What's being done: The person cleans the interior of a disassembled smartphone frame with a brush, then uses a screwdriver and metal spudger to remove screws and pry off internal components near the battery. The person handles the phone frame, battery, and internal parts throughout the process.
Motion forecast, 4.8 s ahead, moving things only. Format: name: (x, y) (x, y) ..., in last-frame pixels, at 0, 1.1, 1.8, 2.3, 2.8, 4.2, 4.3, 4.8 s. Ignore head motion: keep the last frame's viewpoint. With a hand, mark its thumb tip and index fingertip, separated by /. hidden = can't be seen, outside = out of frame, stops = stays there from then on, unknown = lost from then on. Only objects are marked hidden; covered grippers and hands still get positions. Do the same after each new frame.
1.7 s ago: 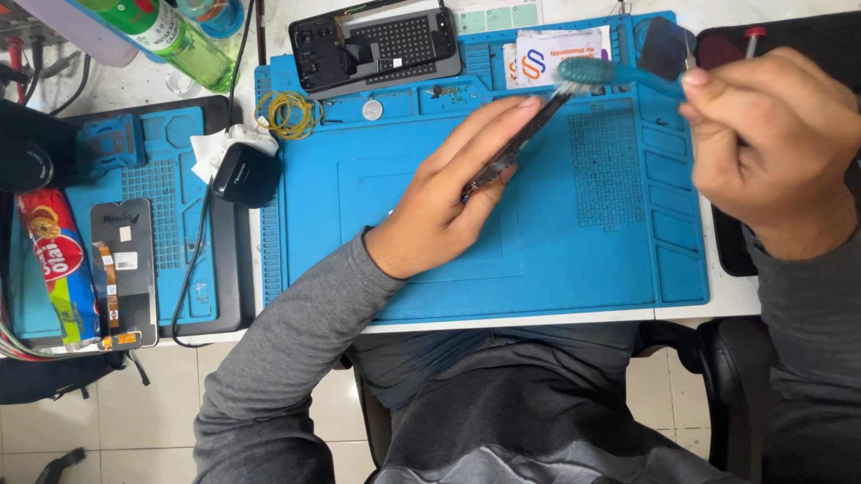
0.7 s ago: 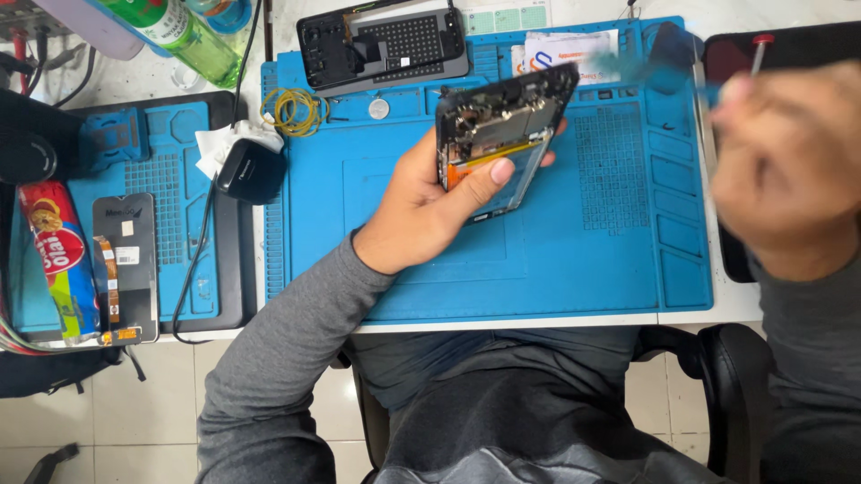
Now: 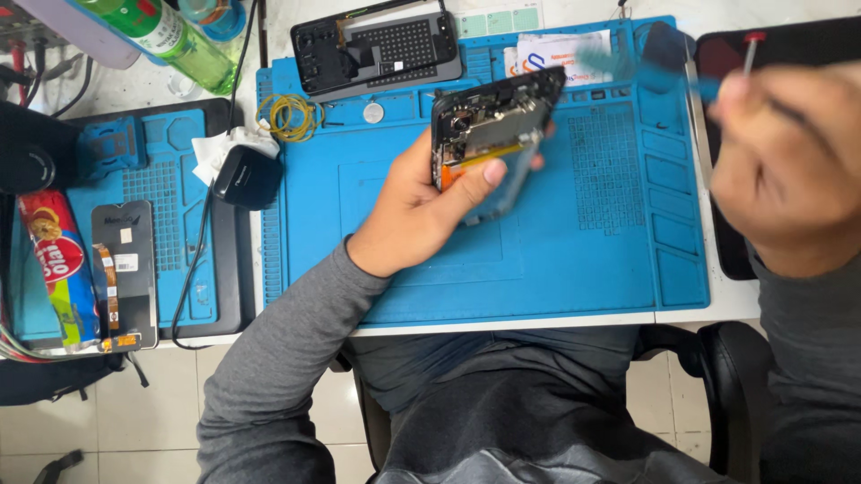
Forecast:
disassembled smartphone frame with battery: (492, 142) (515, 364) (503, 366) (503, 364) (502, 362) (487, 379) (489, 380) (501, 364)
blue toothbrush: (693, 85) (710, 265) (678, 282) (672, 296) (665, 300) (699, 280) (663, 331) (704, 254)
left hand: (505, 172)/(517, 120) (517, 373)/(528, 310) (508, 370)/(518, 310) (504, 371)/(515, 308) (504, 370)/(514, 305) (480, 362)/(518, 306) (480, 362)/(521, 313) (498, 383)/(541, 316)
right hand: (708, 119)/(689, 122) (713, 291)/(695, 297) (674, 309)/(655, 310) (682, 320)/(664, 326) (710, 321)/(669, 324) (719, 292)/(702, 300) (709, 311)/(699, 325) (729, 278)/(708, 272)

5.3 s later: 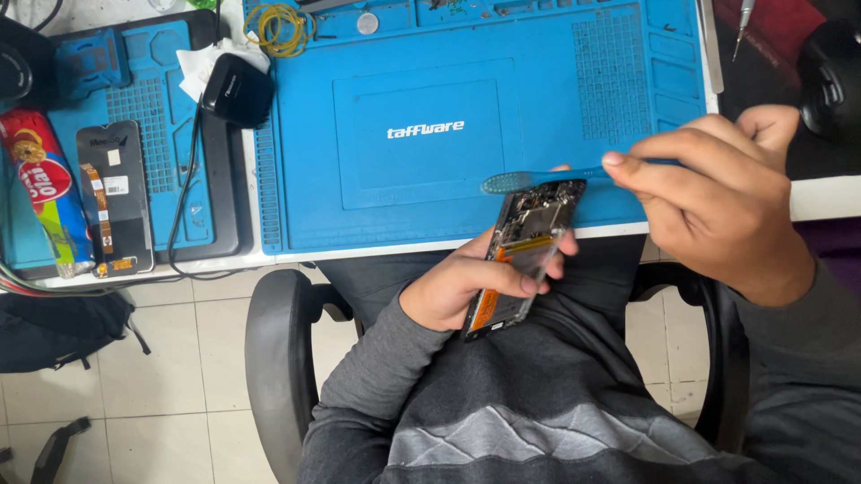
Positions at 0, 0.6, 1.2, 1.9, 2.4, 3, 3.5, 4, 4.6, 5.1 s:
disassembled smartphone frame with battery: (522, 258) (493, 243) (488, 219) (495, 198) (479, 172) (465, 165) (474, 159) (505, 173) (508, 180) (499, 181)
blue toothbrush: (599, 172) (639, 152) (603, 175) (613, 148) (555, 247) (537, 240) (596, 198) (549, 244) (565, 226) (573, 231)
left hand: (525, 285)/(567, 219) (490, 185)/(525, 144) (480, 168)/(511, 127) (476, 147)/(512, 116) (433, 127)/(502, 127) (394, 125)/(480, 94) (402, 125)/(509, 90) (429, 136)/(534, 105) (438, 133)/(541, 108) (425, 149)/(513, 98)
right hand: (649, 179)/(635, 181) (651, 189)/(625, 165) (634, 231)/(625, 223) (626, 184)/(593, 165) (603, 242)/(577, 244) (580, 234)/(553, 235) (615, 201)/(597, 205) (606, 225)/(582, 219) (611, 212)/(580, 205) (634, 224)/(625, 220)

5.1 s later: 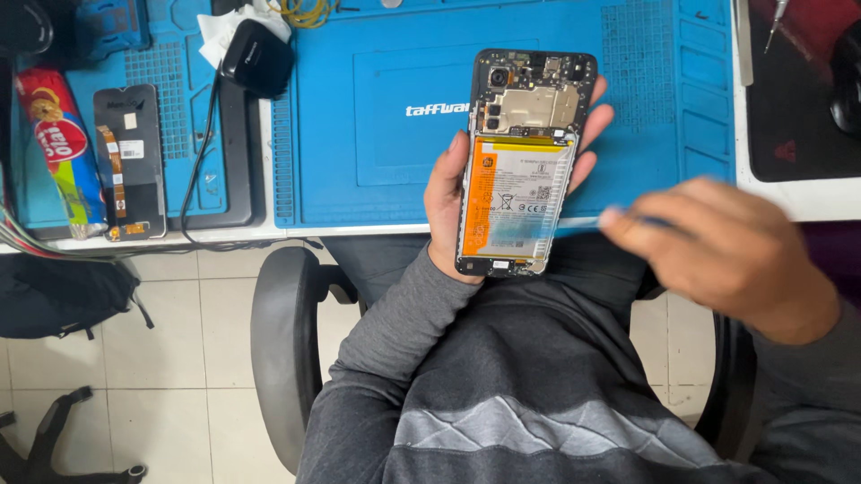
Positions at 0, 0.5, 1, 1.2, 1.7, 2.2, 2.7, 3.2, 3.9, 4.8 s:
disassembled smartphone frame with battery: (525, 164) (541, 177) (541, 191) (539, 186) (515, 166) (513, 153) (514, 155) (492, 141) stops
blue toothbrush: (595, 221) (679, 120) (725, 82) (639, 177) (662, 141) (627, 182) (586, 236) (649, 118) (662, 96) (662, 96)
left hand: (452, 127)/(544, 79) (481, 138)/(568, 112) (482, 155)/(570, 132) (476, 149)/(563, 123) (452, 128)/(533, 97) (449, 119)/(533, 91) (453, 117)/(529, 85) (430, 106)/(504, 70) (424, 102)/(491, 66) (433, 100)/(496, 63)
right hand: (659, 216)/(650, 211) (695, 193)/(657, 171) (721, 169)/(690, 150) (727, 167)/(693, 158) (667, 174)/(664, 171) (661, 200)/(637, 193) (632, 213)/(634, 208) (691, 145)/(680, 126) (660, 434)/(619, 417) outside

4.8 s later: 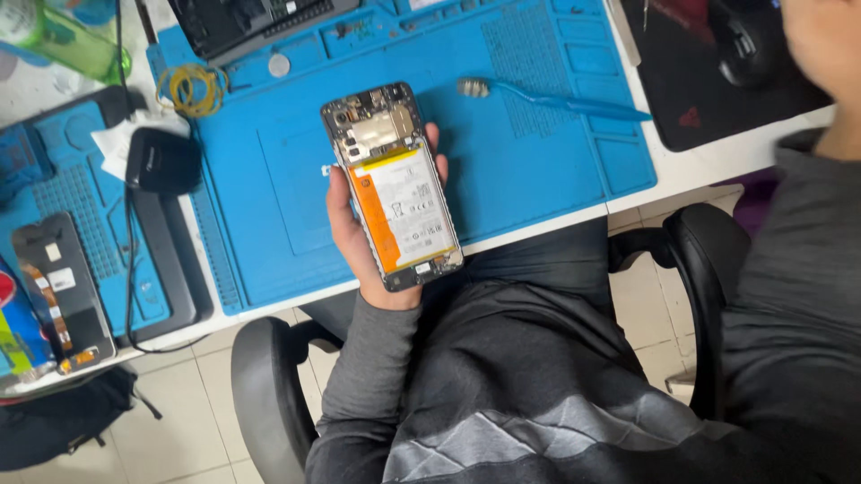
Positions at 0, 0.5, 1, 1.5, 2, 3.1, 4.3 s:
disassembled smartphone frame with battery: (393, 186) (391, 189) (388, 186) (396, 176) (412, 180) (435, 195) (405, 180)
blue toothbrush: (554, 102) (554, 102) (554, 102) (558, 68) (506, 170) (590, 18) (588, 181)
left hand: (326, 169)/(379, 115) (326, 167)/(379, 118) (324, 168)/(375, 116) (332, 166)/(392, 118) (351, 173)/(415, 129) (371, 186)/(442, 148) (365, 172)/(405, 118)
right hand: outside outside/(735, 12) (681, 44)/(701, 4) (582, 89)/(578, 65) (551, 168)/(518, 170) (663, 63)/(607, 53) (635, 178)/(609, 177)

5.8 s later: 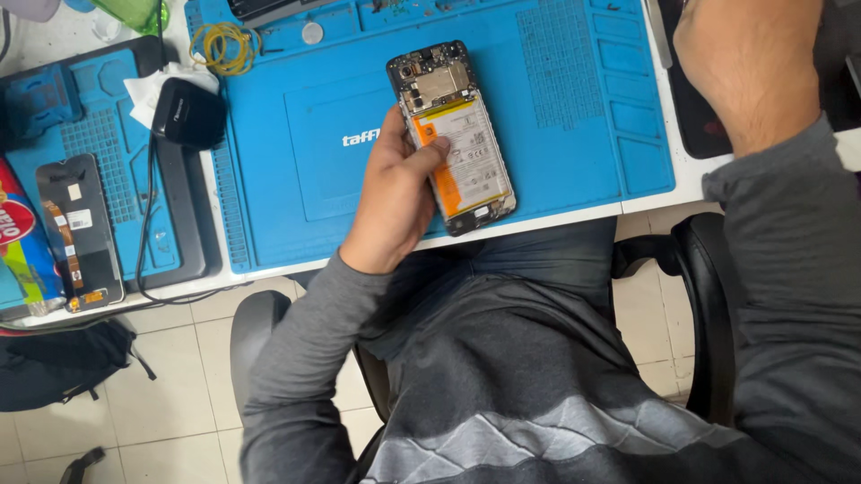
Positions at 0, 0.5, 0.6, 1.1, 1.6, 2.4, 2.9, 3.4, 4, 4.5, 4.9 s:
disassembled smartphone frame with battery: (452, 138) (471, 149) (473, 146) (467, 136) (462, 127) stops
silver screwdriver with red cap: hidden hidden hidden (501, 73) (483, 130) (471, 179) (467, 180) (470, 181) (469, 179) (473, 185) (481, 183)
left hand: (445, 139)/(439, 97) (462, 160)/(427, 96) (462, 159)/(423, 89) (452, 158)/(413, 85) (456, 220)/(445, 156) (458, 222)/(452, 162) (456, 225)/(453, 166) (463, 222)/(464, 185) (464, 218)/(464, 189) (466, 209)/(463, 186) (471, 208)/(467, 182)

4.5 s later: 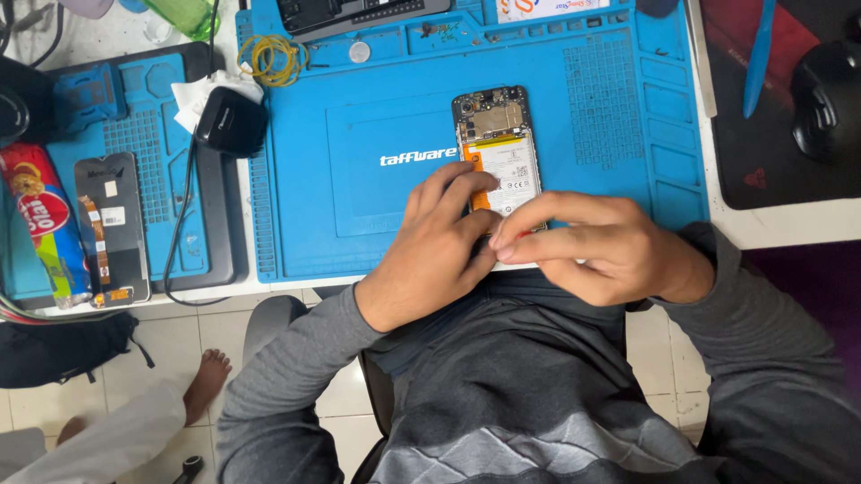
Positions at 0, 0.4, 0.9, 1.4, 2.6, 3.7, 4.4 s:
silver screwdriver with red cap: (511, 239) (520, 237) (513, 231) (599, 203) (625, 128) (622, 123) (611, 132)
left hand: (494, 251)/(493, 228) (499, 251)/(497, 225) (504, 257)/(506, 211) (494, 243)/(495, 222) (490, 241)/(498, 218) (492, 238)/(501, 219) (486, 232)/(502, 229)
right hand: (526, 261)/(507, 255) (524, 262)/(509, 249) (511, 262)/(498, 243) (585, 208)/(606, 176) (622, 127)/(648, 43) (621, 123)/(642, 36) (613, 135)/(626, 61)

